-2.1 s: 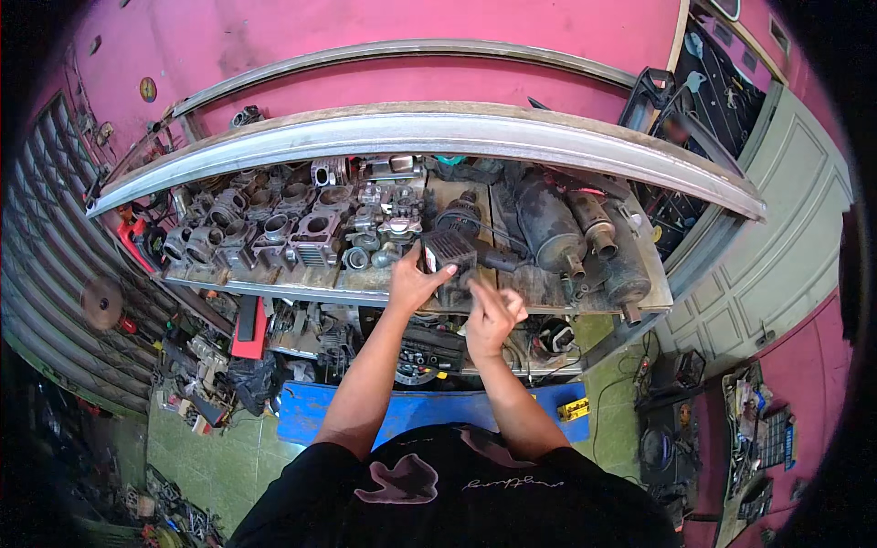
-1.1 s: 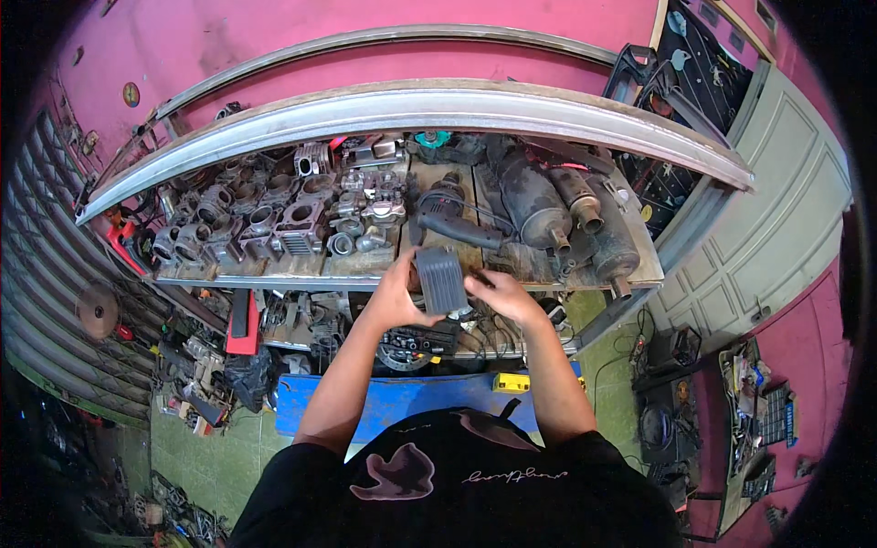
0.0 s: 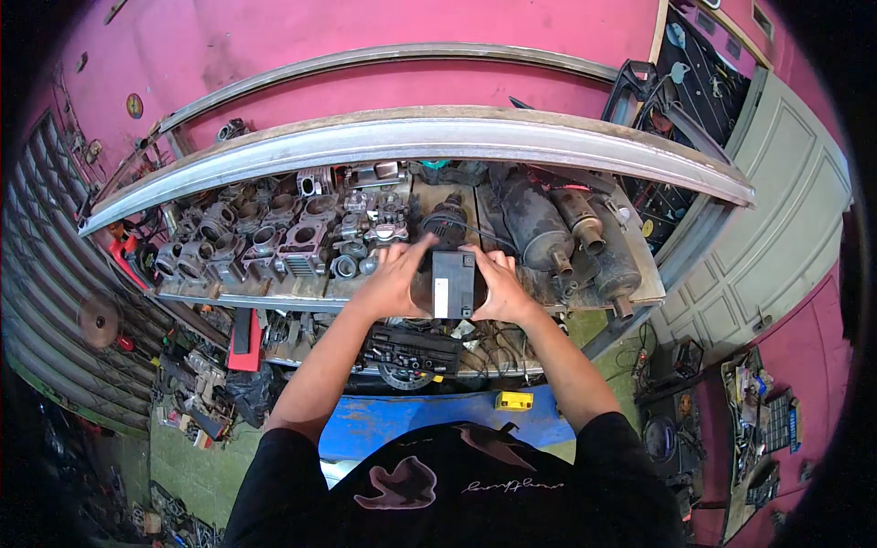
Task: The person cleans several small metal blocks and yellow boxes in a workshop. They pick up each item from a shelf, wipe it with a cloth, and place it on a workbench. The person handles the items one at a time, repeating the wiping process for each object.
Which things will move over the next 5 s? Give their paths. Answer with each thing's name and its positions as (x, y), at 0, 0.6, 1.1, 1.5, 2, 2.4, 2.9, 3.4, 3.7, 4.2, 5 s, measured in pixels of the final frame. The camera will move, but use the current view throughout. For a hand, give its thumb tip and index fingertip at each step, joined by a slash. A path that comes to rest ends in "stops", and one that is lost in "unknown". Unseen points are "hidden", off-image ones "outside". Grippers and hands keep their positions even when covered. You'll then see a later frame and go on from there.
black battery with white label: (452, 284) (452, 285) (453, 290) (450, 277) (452, 282) (449, 282) (434, 291) (442, 285) (439, 290) (442, 292) (488, 382)
small dark brown cloth: (530, 281) (509, 270) (466, 261) (443, 304) (508, 280) (529, 289) stops
left hand: (426, 314)/(432, 235) (447, 316)/(434, 249) (448, 317)/(433, 250) (448, 311)/(429, 247) (446, 315)/(432, 250) (442, 315)/(435, 245) (411, 326)/(436, 261) (419, 335)/(414, 274) (421, 323)/(415, 267) (422, 320)/(418, 272) (459, 404)/(480, 346)
right hand: (474, 317)/(465, 249) (506, 289)/(504, 274) (489, 283)/(475, 261) (468, 316)/(450, 305) (515, 300)/(509, 284) (501, 289)/(493, 255) (465, 302)/(432, 259) (454, 310)/(463, 256) (457, 326)/(460, 268) (458, 322)/(469, 270) (493, 413)/(528, 359)

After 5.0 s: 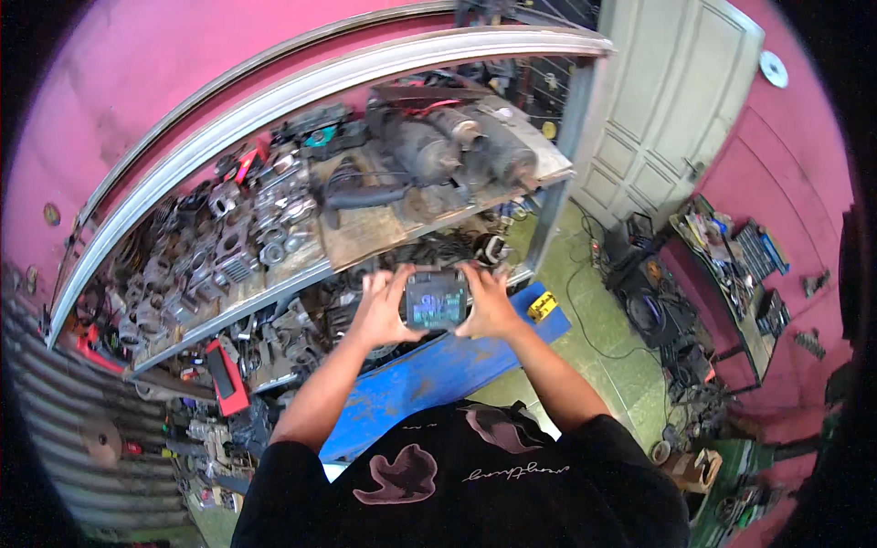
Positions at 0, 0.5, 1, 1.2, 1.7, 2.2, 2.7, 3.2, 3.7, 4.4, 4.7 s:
black battery with white label: (436, 300) (605, 390) (677, 414) (693, 404) (746, 360) (769, 332) stops
left hand: (420, 332)/(411, 268) (568, 409)/(589, 364) (639, 424)/(670, 394) (657, 412)/(685, 386) (712, 367)/(738, 348) (741, 340)/(760, 325) (736, 340)/(752, 325) (741, 335)/(752, 324) (740, 335)/(749, 320) (724, 357)/(729, 338) (671, 382)/(664, 366)
right hand: (456, 329)/(461, 263) (585, 421)/(610, 379) (637, 442)/(669, 417) (656, 431)/(683, 411) (719, 382)/(740, 371) (751, 353)/(766, 340) (746, 350)/(758, 339) (749, 348)/(759, 336) (748, 347)/(759, 337) (727, 378)/(734, 365) (707, 385)/(708, 377)

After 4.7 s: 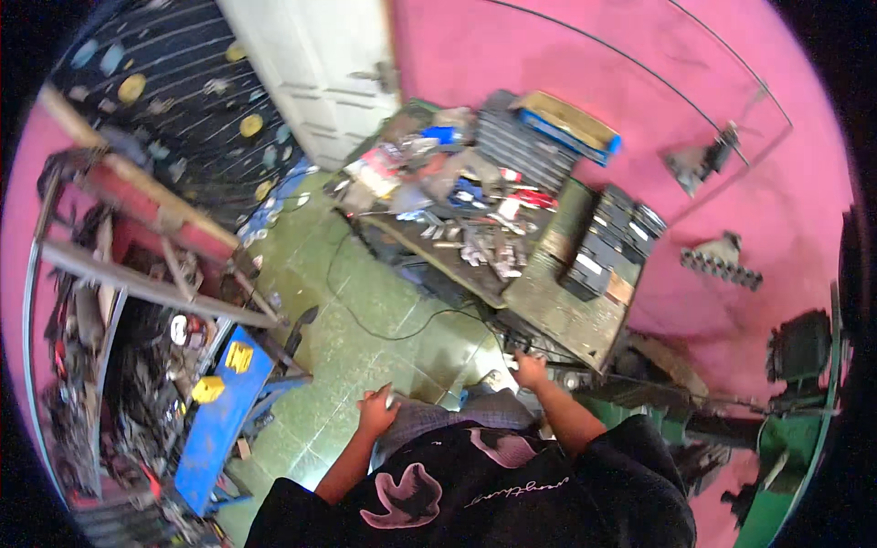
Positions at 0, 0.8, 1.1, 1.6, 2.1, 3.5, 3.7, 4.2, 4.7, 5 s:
yellow battery: (238, 358) (238, 358) (238, 358) (240, 359) (249, 379) (93, 404) (93, 399) stops
small dark brown cloth: hidden hidden hidden hidden hidden (95, 366) (95, 366) (92, 374) (91, 411) (94, 406)
left hand: (400, 405)/(389, 383) (322, 469)/(312, 467) (301, 442)/(297, 443) (265, 383)/(241, 369) (267, 393)/(254, 381) (100, 416)/(87, 403) (100, 411)/(90, 401) (94, 402)/(90, 393) stops
right hand: (510, 370)/(514, 355) (381, 373)/(379, 358) (355, 370)/(353, 357) (264, 350)/(248, 342) (269, 375)/(259, 365) (100, 398)/(87, 382) (99, 387)/(90, 374) (104, 382)/(101, 378) (106, 414)/(103, 414) (107, 405)/(104, 404)

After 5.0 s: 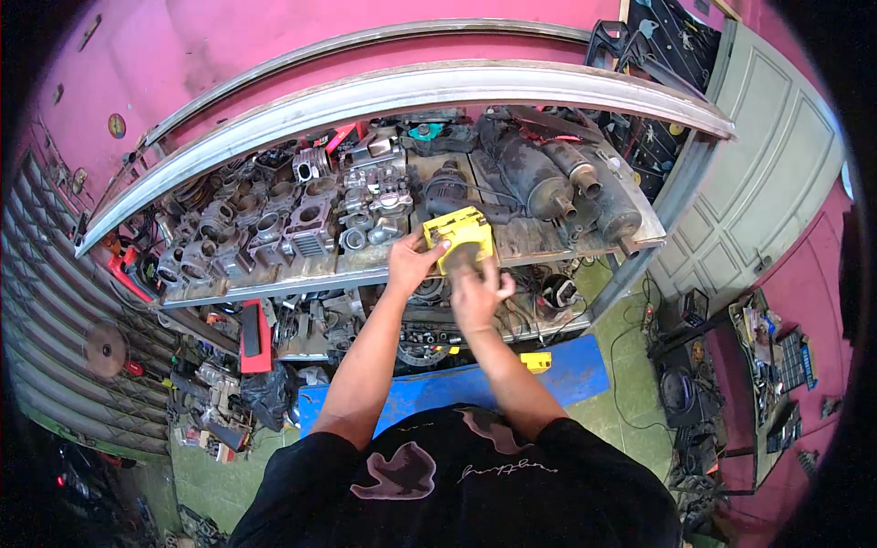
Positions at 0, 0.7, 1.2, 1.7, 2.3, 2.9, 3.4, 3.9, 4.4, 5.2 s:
yellow battery: (459, 237) (456, 241) (447, 236) (453, 244) (450, 240) (448, 241) (447, 238) (449, 238) (448, 251) (452, 246)
small dark brown cloth: (462, 258) (520, 234) (532, 232) (532, 232) (521, 230) (497, 223) (462, 225) (519, 229) stops
left hand: (447, 243)/(440, 226) (444, 246)/(436, 225) (424, 247)/(420, 209) (449, 291)/(438, 246) (436, 270)/(423, 219) (441, 271)/(425, 219) (447, 270)/(427, 216) (443, 270)/(424, 218) (440, 282)/(428, 231) (432, 281)/(423, 230)
right hand: (459, 274)/(458, 269) (522, 249)/(530, 236) (462, 271)/(480, 221) (449, 280)/(476, 251) (508, 244)/(518, 226) (503, 243)/(492, 220) (471, 243)/(455, 236) (515, 243)/(511, 227) (458, 271)/(450, 221) (508, 250)/(520, 223)

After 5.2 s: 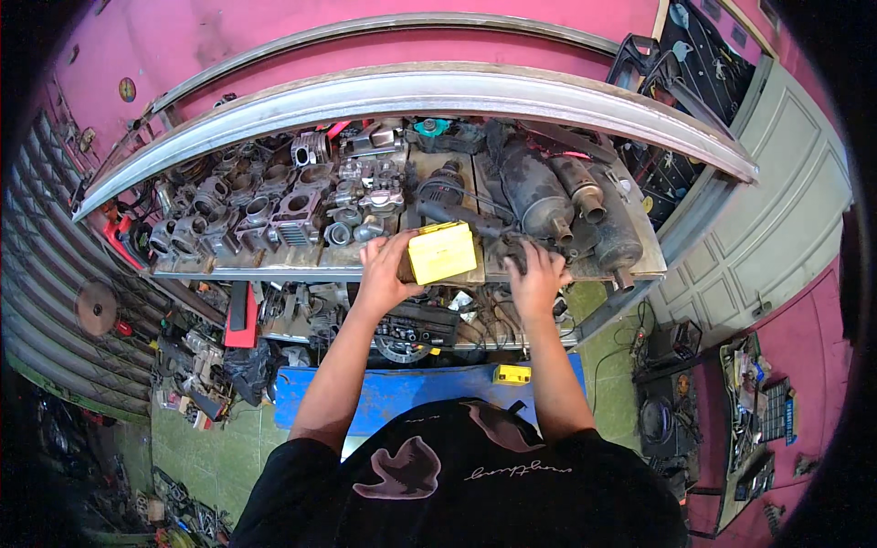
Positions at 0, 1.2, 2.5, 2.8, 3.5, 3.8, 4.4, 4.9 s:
small dark brown cloth: (513, 251) (425, 264) (523, 252) (523, 252) (511, 247) (481, 235) (443, 267) (446, 224)
left hand: (416, 285)/(412, 233) (421, 283)/(414, 234) (419, 290)/(413, 241) (425, 282)/(407, 231) (430, 281)/(417, 228) (432, 277)/(419, 226) (429, 269)/(408, 217) (422, 241)/(416, 227)
right hand: (499, 265)/(517, 238) (427, 283)/(412, 270) (441, 276)/(459, 238) (427, 268)/(469, 236) (486, 264)/(488, 254) (469, 249)/(468, 236) (447, 276)/(440, 265) (448, 241)/(438, 222)

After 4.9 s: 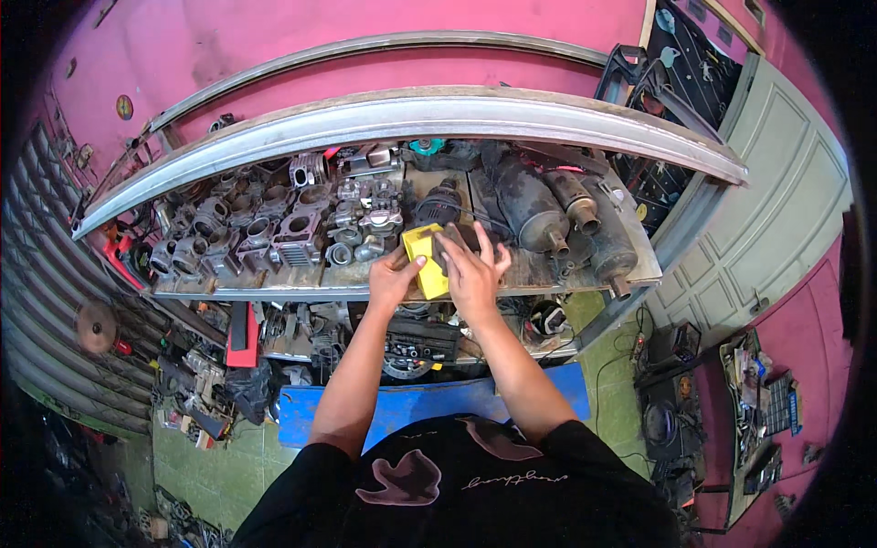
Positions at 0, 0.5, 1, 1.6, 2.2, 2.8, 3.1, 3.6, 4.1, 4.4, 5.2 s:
small dark brown cloth: (447, 242) (432, 238) (432, 258) (481, 272) (462, 264) (453, 251) (414, 239) (425, 252) (411, 254) (424, 257) (415, 232)
left hand: (423, 259)/(417, 245) (418, 255)/(411, 245) (419, 259)/(409, 243) (442, 277)/(424, 241) (406, 303)/(414, 263) (438, 304)/(396, 247) (441, 301)/(409, 247) (443, 301)/(407, 245) (438, 300)/(405, 249) (440, 299)/(400, 245) (446, 298)/(404, 243)
right hand: (448, 258)/(439, 240) (437, 254)/(423, 236) (445, 261)/(434, 246) (478, 282)/(473, 272) (435, 294)/(454, 247) (448, 264)/(447, 246) (424, 249)/(414, 243) (436, 265)/(426, 259) (425, 270)/(415, 267) (434, 264)/(427, 263) (417, 241)/(420, 240)

